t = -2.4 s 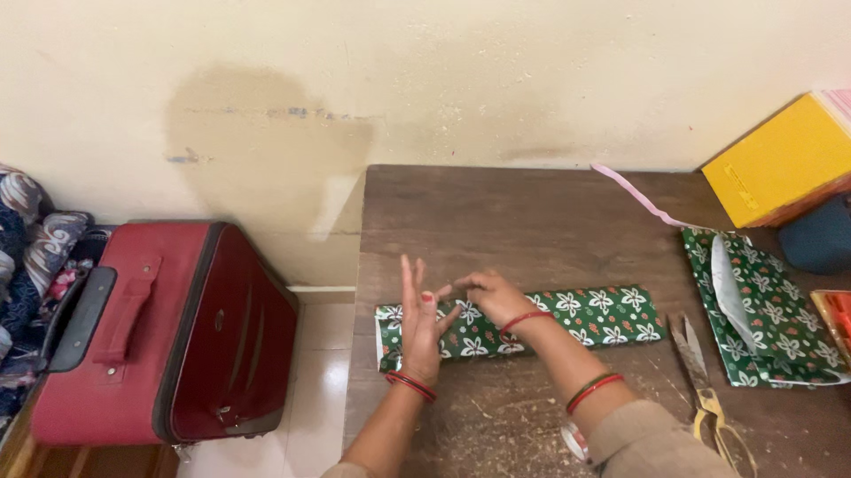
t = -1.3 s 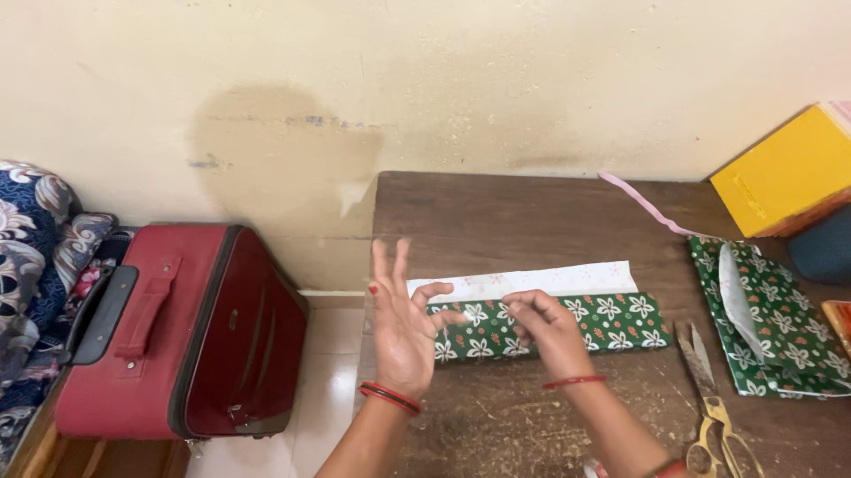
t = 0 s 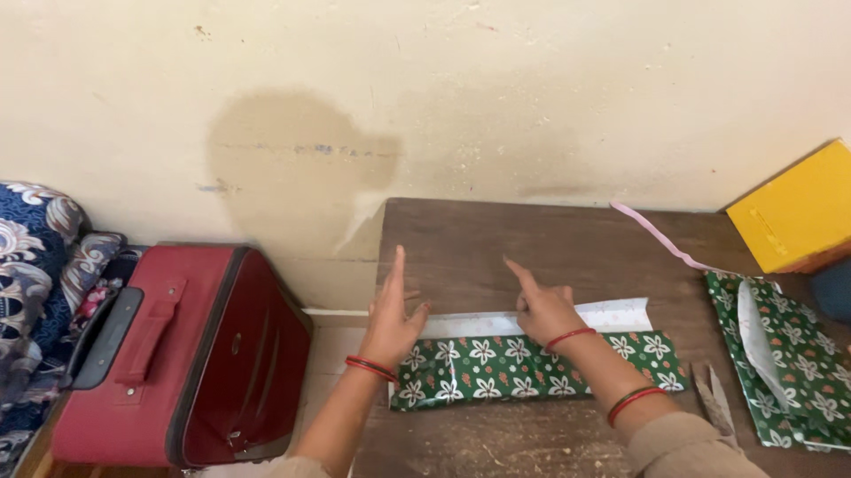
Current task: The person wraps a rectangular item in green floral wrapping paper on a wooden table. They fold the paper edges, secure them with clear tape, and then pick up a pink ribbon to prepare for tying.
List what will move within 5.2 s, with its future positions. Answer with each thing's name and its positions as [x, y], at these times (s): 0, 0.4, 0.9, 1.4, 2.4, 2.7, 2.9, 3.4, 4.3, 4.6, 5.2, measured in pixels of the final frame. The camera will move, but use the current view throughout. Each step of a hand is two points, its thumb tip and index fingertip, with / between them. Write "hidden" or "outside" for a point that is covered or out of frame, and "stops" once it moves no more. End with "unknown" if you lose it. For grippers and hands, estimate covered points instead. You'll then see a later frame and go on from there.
left hand: [427, 310]/[395, 249] [439, 337]/[436, 266] [442, 370]/[454, 300] [438, 368]/[460, 306] [452, 381]/[473, 318] [447, 380]/[469, 317] [449, 371]/[467, 312] [446, 378]/[475, 317] [454, 369]/[483, 307] [450, 369]/[486, 311] [440, 357]/[452, 291]
right hand: [526, 318]/[512, 263] [535, 343]/[518, 298] [542, 362]/[521, 325] [492, 361]/[477, 340] [474, 385]/[468, 356] [472, 387]/[470, 355] [472, 385]/[470, 352] [474, 382]/[468, 355] [484, 388]/[460, 371] [479, 410]/[483, 361] [477, 412]/[479, 373]

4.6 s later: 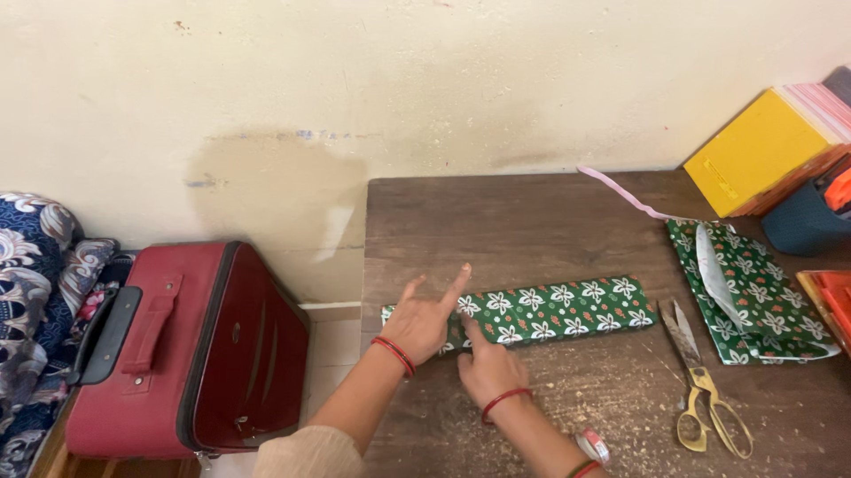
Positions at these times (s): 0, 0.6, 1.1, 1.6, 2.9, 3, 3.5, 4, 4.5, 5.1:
left hand: [439, 322]/[465, 266] [430, 315]/[434, 253] [432, 319]/[445, 257] [445, 310]/[435, 252] [480, 309]/[480, 257] [479, 311]/[479, 256] [445, 302]/[429, 236] [477, 329]/[495, 267] [485, 324]/[490, 256] [501, 330]/[520, 268]
right hand: [469, 358]/[469, 316] [467, 360]/[466, 326] [474, 360]/[467, 315] [527, 304]/[519, 293] [533, 311]/[531, 313] [536, 311]/[534, 314] [530, 316]/[525, 318] [555, 306]/[529, 309] [538, 336]/[563, 302] [541, 336]/[578, 289]

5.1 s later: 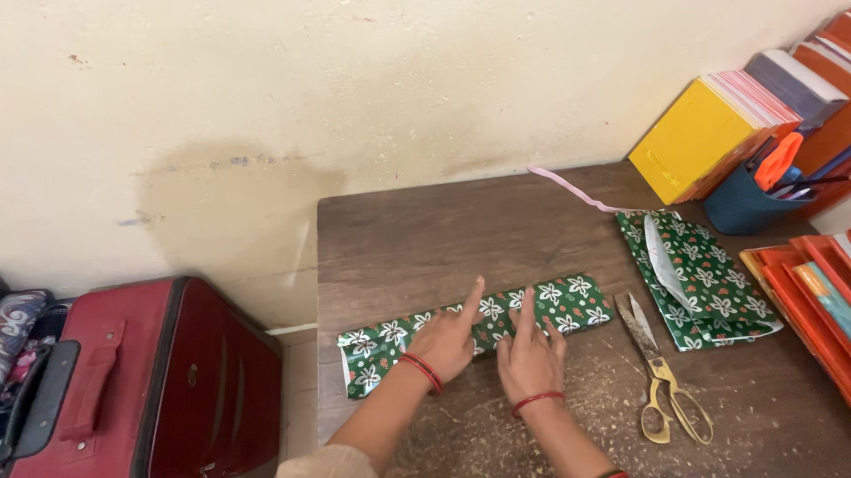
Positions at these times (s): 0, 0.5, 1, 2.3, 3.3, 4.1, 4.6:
left hand: [465, 340]/[476, 276] [477, 347]/[470, 274] [475, 356]/[467, 277] [459, 339]/[484, 283] [468, 336]/[490, 283] [491, 291]/[531, 270] [579, 351]/[621, 319]
right hand: [505, 340]/[535, 290] [494, 345]/[513, 285] [492, 347]/[515, 285] [501, 342]/[482, 323] [488, 361]/[494, 322] [573, 340]/[558, 330] [644, 327]/[629, 305]

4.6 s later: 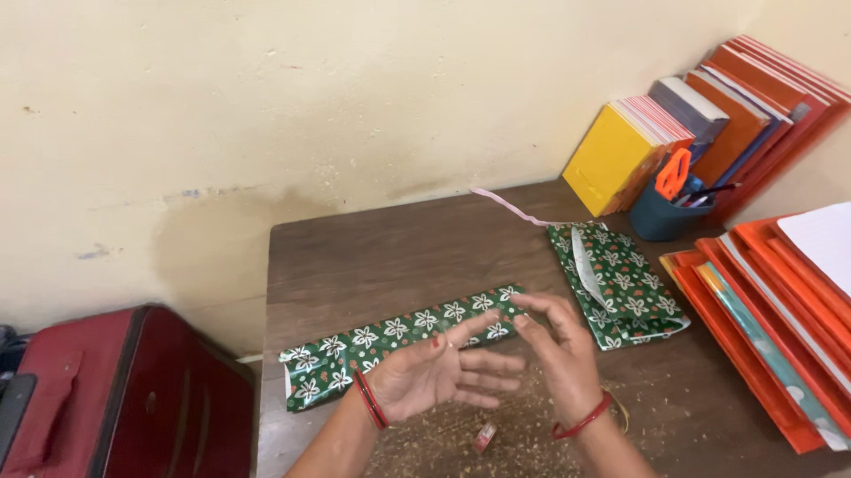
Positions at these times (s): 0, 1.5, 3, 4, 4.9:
left hand: [442, 336]/[502, 312] [456, 291]/[434, 257] [474, 308]/[457, 269] [474, 305]/[456, 274] [505, 325]/[466, 255]
right hand: [521, 318]/[512, 300] [514, 315]/[473, 308] [515, 317]/[474, 316] [500, 326]/[494, 321] [529, 315]/[518, 322]

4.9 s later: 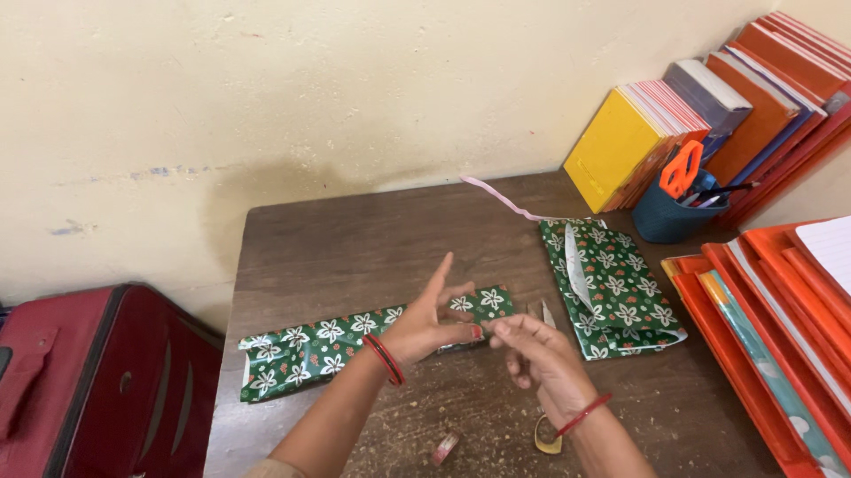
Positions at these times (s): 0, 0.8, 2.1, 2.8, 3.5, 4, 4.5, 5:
left hand: [478, 335]/[445, 254] [432, 298]/[409, 258] [447, 305]/[419, 264] [446, 306]/[422, 265] [428, 277]/[427, 265] [251, 356]/[227, 343] [261, 395]/[248, 386] [234, 365]/[272, 340]
right hand: [506, 326]/[494, 332] [507, 323]/[504, 323] [501, 290]/[501, 286] [481, 328]/[477, 309] [491, 309]/[488, 294] [453, 311]/[451, 298] [388, 357]/[363, 295] [343, 334]/[342, 328]

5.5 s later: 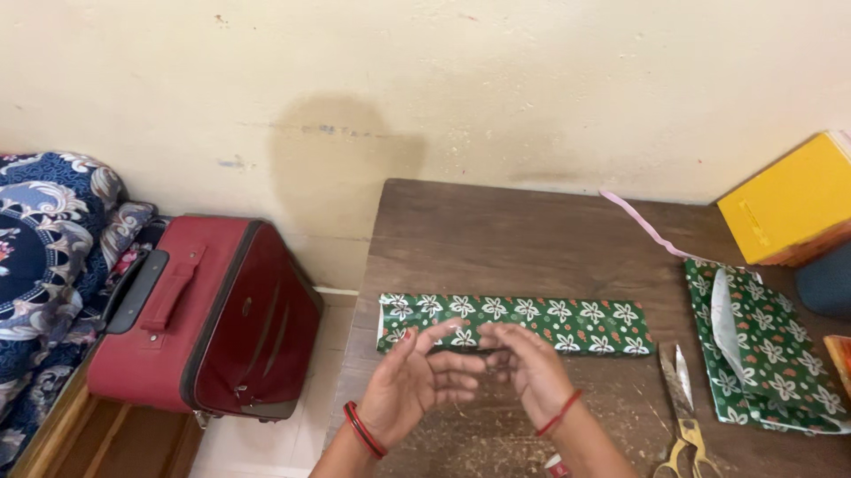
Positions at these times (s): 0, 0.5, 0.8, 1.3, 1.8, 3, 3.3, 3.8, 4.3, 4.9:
gold-handled scissors: [689, 429] [689, 429] [689, 429] [689, 429] [689, 429] [688, 442] [689, 441] [699, 449] [674, 463] [680, 472]
left hand: [410, 328]/[463, 324] [456, 360]/[496, 332] [465, 367]/[496, 336] [531, 409]/[541, 359] [615, 430]/[607, 371] [619, 426]/[600, 371] [641, 426]/[625, 364] [654, 429]/[637, 366] [638, 427]/[621, 362] outside/[654, 406]
right hand: [504, 330]/[486, 329] [508, 343]/[504, 346] [511, 343]/[505, 343] [555, 372]/[551, 372] [711, 424]/[699, 432] [685, 378]/[693, 387] [712, 374]/[725, 370] [670, 418]/[728, 381] [690, 413]/[692, 408] [677, 448]/[701, 431]

